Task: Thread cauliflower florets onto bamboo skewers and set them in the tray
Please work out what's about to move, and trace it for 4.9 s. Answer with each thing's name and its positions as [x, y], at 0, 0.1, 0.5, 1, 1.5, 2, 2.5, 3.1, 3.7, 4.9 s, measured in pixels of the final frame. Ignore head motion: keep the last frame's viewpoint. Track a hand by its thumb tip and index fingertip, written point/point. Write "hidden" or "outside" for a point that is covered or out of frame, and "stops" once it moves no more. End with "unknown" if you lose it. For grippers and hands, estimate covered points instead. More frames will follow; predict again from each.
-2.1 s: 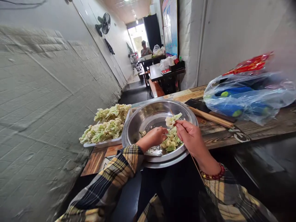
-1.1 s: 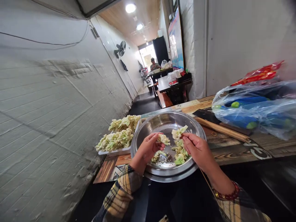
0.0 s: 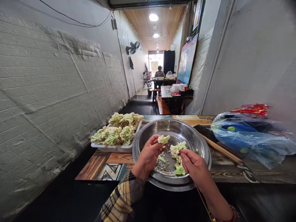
bamboo skewer with cauliflower: [179, 150] [179, 150] [178, 151] [180, 152] [179, 152] [178, 154] [172, 156] [173, 154] stops
cauliflower floret: [163, 139] [164, 140] [168, 139] [168, 142] [169, 146] [162, 137] [163, 139] [166, 140] [167, 143] [168, 143]
left hand: [166, 143]/[161, 139] [166, 143]/[162, 139] [167, 142]/[167, 140] [168, 143]/[168, 141] [168, 144]/[165, 145] [163, 141]/[159, 139] [163, 140]/[160, 139] [165, 142]/[164, 143] [166, 143]/[165, 149] [169, 144]/[165, 152]
right hand: [181, 153]/[176, 156] [180, 155]/[176, 157] [179, 156]/[175, 159] [180, 155]/[179, 165] [180, 156]/[176, 156] [179, 159]/[175, 160] [175, 161]/[170, 163] [177, 159]/[171, 160] [182, 164]/[176, 160] [180, 159]/[175, 159]

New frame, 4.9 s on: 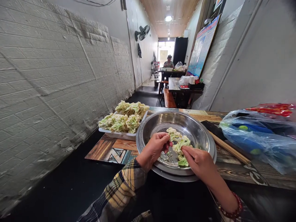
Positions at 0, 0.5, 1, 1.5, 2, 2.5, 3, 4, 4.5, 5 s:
bamboo skewer with cauliflower: [180, 146] [179, 146] [178, 144] [174, 142] [175, 142] [174, 140] [173, 137] [172, 137] [168, 140] [165, 139]
cauliflower floret: [174, 134] [175, 136] [174, 134] [170, 131] [172, 132] [172, 131] [171, 128] [169, 128] [165, 130] [162, 129]
left hand: [174, 136]/[170, 143] [175, 138]/[170, 145] [171, 131]/[175, 138] [169, 130]/[174, 133] [171, 130]/[175, 133] [172, 130]/[175, 132] [171, 130]/[175, 132] [169, 130]/[172, 132] [164, 129]/[167, 134] [159, 128]/[163, 131]
right hand: [184, 151]/[179, 151] [182, 149]/[179, 154] [180, 149]/[181, 157] [179, 149]/[174, 152] [179, 147]/[176, 155] [178, 146]/[174, 153] [177, 144]/[173, 149] [175, 144]/[171, 150] [172, 146]/[169, 151] [170, 148]/[165, 145]

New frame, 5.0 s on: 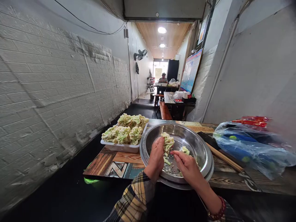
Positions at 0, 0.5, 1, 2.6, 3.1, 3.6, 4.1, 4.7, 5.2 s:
bamboo skewer with cauliflower: [170, 148] [174, 146] [177, 148] [204, 146] [208, 145] [206, 145] [199, 147] [182, 153] [183, 152]
cauliflower floret: [167, 139] [171, 138] [176, 140] [204, 138] [208, 138] [206, 138] [198, 140] [180, 147] [181, 145]
cauliflower floret: hidden hidden hidden hidden hidden [190, 142] [177, 143] [171, 142] [170, 145]
left hand: [165, 137]/[168, 141] [171, 138]/[173, 140] [175, 140]/[177, 145] [193, 152]/[193, 151] unknown
right hand: [175, 155]/[169, 154] [178, 153]/[173, 158] [179, 151]/[175, 156] [207, 150]/[199, 151] [210, 150]/[201, 151] [208, 150]/[200, 152] [201, 151]/[195, 155] [183, 157]/[181, 165] [185, 156]/[183, 163]

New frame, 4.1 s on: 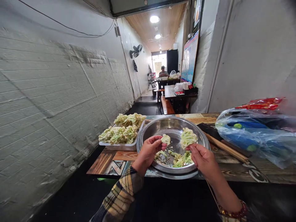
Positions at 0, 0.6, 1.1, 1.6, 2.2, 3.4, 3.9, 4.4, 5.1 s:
bamboo skewer with cauliflower: [188, 142] [171, 149] [172, 148] [173, 147] [173, 148] [167, 153] stops
cauliflower floret: [188, 134] [169, 143] [170, 141] [171, 141] [171, 143] [165, 146] stops
cauliflower floret: [166, 140] [159, 139] [158, 142] [158, 143] [159, 142] [155, 138] stops
left hand: [164, 140]/[162, 139] [155, 138]/[157, 138] [159, 141]/[159, 141] [156, 138]/[157, 141] [160, 144]/[162, 138] [152, 139]/[151, 134] [152, 139]/[151, 134] [153, 140]/[152, 134] [155, 142]/[153, 133]
right hand: [190, 146]/[185, 150] [171, 154]/[171, 162] [173, 152]/[172, 160] [174, 152]/[173, 160] [173, 153]/[173, 163] [170, 157]/[173, 169] [170, 157]/[174, 169] [170, 158]/[174, 169] [171, 157]/[171, 166]

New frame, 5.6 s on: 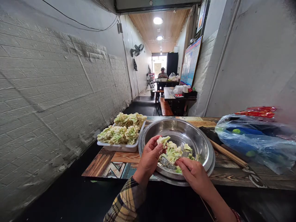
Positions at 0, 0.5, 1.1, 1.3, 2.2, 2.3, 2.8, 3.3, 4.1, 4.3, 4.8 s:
bamboo skewer with cauliflower: [175, 155] [174, 155] [175, 155] [175, 154] [169, 153] [169, 153] [170, 161] [175, 164] [176, 157] stops
cauliflower floret: [173, 149] [172, 149] [172, 150] [173, 149] [167, 148] [167, 148] [165, 158] [168, 163] [173, 151] stops
cauliflower floret: [163, 141] [164, 142] [165, 144] [166, 144] [160, 143] [160, 143] [158, 150] [162, 153] [166, 144] [162, 142] [161, 142]
left hand: [163, 144]/[161, 137] [160, 142]/[162, 137] [162, 143]/[164, 141] [163, 143]/[166, 141] [159, 143]/[161, 143] [159, 143]/[160, 143] [159, 153]/[160, 146] [162, 156]/[163, 147] [166, 146]/[164, 141] [162, 143]/[160, 139] [161, 144]/[160, 140]
right hand: [178, 162]/[178, 172] [179, 162]/[177, 171] [179, 161]/[180, 172] [178, 160]/[179, 170] [175, 165]/[173, 165] [176, 164]/[172, 164] [179, 171]/[173, 168] [185, 174]/[179, 169] [182, 163]/[176, 167] stops

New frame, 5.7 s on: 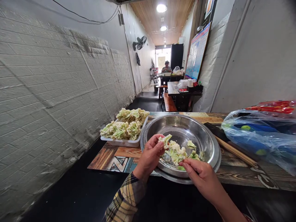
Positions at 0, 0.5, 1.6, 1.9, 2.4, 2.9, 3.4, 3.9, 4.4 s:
bamboo skewer with cauliflower: [178, 155] [178, 155] [181, 155] [182, 156] [177, 152] [173, 152] [173, 153] [173, 152] [171, 155]
cauliflower floret: [165, 141] [164, 142] [169, 144] [170, 145] [167, 141] [164, 142] [164, 143] [164, 142] [163, 146]
left hand: [164, 142]/[164, 139] [164, 142]/[161, 139] [170, 146]/[166, 144] [170, 147]/[166, 145] [167, 143]/[166, 141] [166, 142]/[166, 143] [165, 142]/[163, 145] [163, 142]/[165, 142] [161, 144]/[160, 146]
right hand: [184, 163]/[177, 166] [184, 163]/[181, 172] [186, 163]/[185, 173] [187, 163]/[186, 173] [183, 158]/[180, 166] [178, 162]/[175, 163] [179, 161]/[176, 167] [178, 159]/[176, 166] [177, 162]/[175, 169]

